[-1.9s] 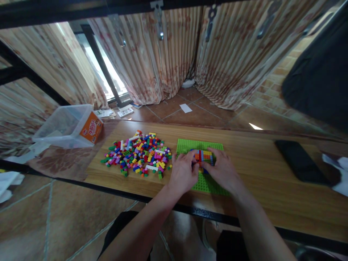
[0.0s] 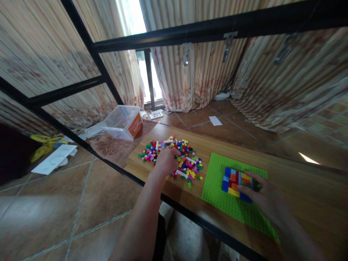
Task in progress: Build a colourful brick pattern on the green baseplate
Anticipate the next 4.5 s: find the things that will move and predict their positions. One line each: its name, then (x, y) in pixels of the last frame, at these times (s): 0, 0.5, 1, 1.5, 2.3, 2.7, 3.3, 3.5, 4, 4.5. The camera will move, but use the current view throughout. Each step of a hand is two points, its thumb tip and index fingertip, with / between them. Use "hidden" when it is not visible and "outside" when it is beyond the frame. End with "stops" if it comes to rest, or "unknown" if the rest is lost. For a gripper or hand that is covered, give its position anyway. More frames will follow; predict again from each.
lime green brick: hidden hidden hidden hidden (228, 169) (240, 171) (250, 174) (244, 174) (228, 173) (227, 177)
small orange brick: hidden hidden hidden hidden (225, 168) (236, 170) (221, 165) (218, 163) (209, 161) (209, 161)
left hand: (173, 161)/(180, 155) (176, 156)/(178, 156) (174, 154)/(177, 154) (173, 157)/(179, 154) (227, 171)/(230, 161) (237, 173)/(237, 163) (199, 162)/(207, 158) (195, 160)/(201, 156) (220, 174)/(229, 172) (223, 177)/(229, 177)
right hand: (238, 182)/(243, 174) (239, 182)/(243, 172) (238, 182)/(242, 173) (238, 182)/(242, 173) (224, 174)/(223, 168) (244, 176)/(241, 169) (252, 172)/(249, 167) (244, 175)/(242, 170) (236, 179)/(227, 174) (232, 176)/(226, 171)

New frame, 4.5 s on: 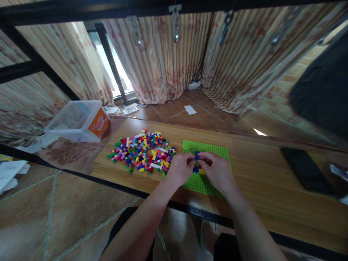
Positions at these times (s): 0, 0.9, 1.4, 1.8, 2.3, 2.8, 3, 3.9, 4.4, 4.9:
left hand: (193, 162)/(198, 160) (196, 168)/(196, 153) (197, 166)/(197, 155) (199, 165)/(197, 158) (194, 166)/(201, 165) (194, 166)/(199, 154) (195, 166)/(199, 153) (172, 147)/(174, 139) (170, 153)/(175, 151) (164, 153)/(171, 150)
right hand: (200, 160)/(196, 156) (208, 160)/(204, 160) (209, 160)/(203, 161) (210, 160)/(203, 160) (211, 160)/(203, 159) (203, 160)/(202, 161) (200, 161)/(202, 164) (218, 151)/(216, 156) (212, 154)/(210, 153) (207, 158)/(205, 153)

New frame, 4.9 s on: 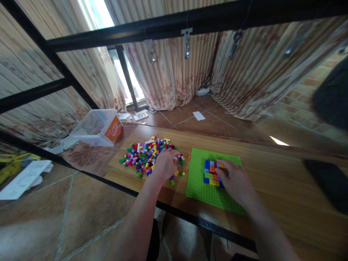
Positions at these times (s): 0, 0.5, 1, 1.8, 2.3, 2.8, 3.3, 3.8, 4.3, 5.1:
light purple brick: hidden hidden hidden hidden hidden hidden (183, 156) (188, 161) (183, 159) (189, 161)
yellow-orange brick: hidden hidden hidden hidden hidden hidden (185, 157) (191, 162) (186, 165) (191, 161)
left hand: (173, 159)/(180, 156) (159, 154)/(168, 150) (165, 166)/(174, 162) (159, 162)/(164, 161) (161, 158)/(163, 157) (163, 159)/(167, 156) (184, 159)/(186, 156) (193, 164)/(192, 162) (185, 162)/(186, 160) (189, 163)/(193, 161)
right hand: (218, 167)/(216, 162) (218, 168)/(217, 163) (217, 167)/(216, 163) (217, 167)/(216, 163) (217, 168)/(216, 164) (217, 168)/(216, 164) (204, 166)/(203, 157) (189, 166)/(187, 158) (186, 171)/(184, 160) (193, 163)/(190, 162)

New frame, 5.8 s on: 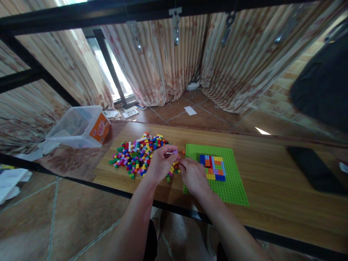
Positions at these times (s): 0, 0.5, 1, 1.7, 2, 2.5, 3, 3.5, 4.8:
light purple brick: (176, 153) (180, 155) (184, 156) (184, 156) (184, 157) (184, 158) (188, 159) (212, 159) (203, 165)
left hand: (179, 155)/(179, 150) (182, 157)/(182, 155) (186, 158)/(189, 157) (185, 161)/(189, 158) (184, 159)/(189, 156) (184, 158)/(188, 155) (187, 161)/(190, 156) (195, 166)/(200, 161) (199, 168)/(206, 163)
right hand: (181, 164)/(177, 167) (187, 162)/(181, 163) (188, 160)/(184, 161) (186, 160)/(183, 156) (187, 160)/(184, 157) (186, 162)/(183, 159) (189, 162)/(186, 158) (212, 161)/(210, 159) (205, 162)/(203, 163)

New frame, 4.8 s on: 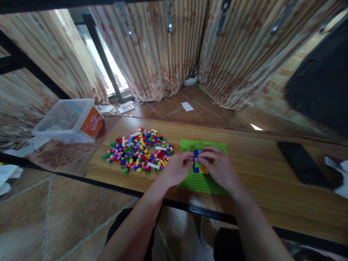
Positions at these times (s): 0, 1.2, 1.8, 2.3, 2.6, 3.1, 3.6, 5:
left hand: (192, 163)/(199, 157) (195, 159)/(198, 162) (197, 161)/(198, 163) (196, 163)/(198, 164) (194, 161)/(197, 164) (194, 161)/(197, 164) (194, 161)/(197, 164) (154, 152)/(162, 149)

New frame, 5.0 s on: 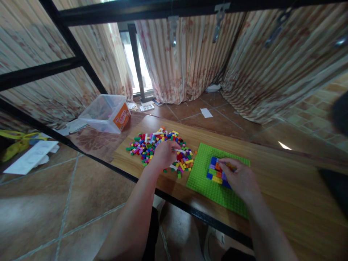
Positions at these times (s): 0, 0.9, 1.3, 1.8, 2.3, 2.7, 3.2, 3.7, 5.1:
small green brick: (179, 175) (179, 175) (187, 173) (198, 170) (211, 166) (218, 166) (217, 169) stops
left hand: (174, 152)/(181, 151) (167, 143)/(172, 143) (166, 143)/(172, 143) (168, 143)/(172, 143) (171, 144)/(175, 144) (175, 145)/(179, 146) (176, 145)/(180, 146) (176, 146)/(180, 147) (177, 146)/(181, 149)
right hand: (222, 162)/(218, 162) (183, 171)/(180, 171) (179, 175)/(182, 176) (180, 175)/(181, 178) (210, 164)/(210, 164) (221, 167)/(218, 167) (221, 169)/(216, 170) (220, 168)/(217, 171) (224, 166)/(220, 167)

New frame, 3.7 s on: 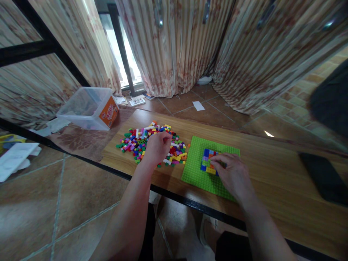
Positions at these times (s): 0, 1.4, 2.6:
left hand: (169, 140)/(173, 141) (170, 140)/(174, 143) (176, 142)/(179, 143)

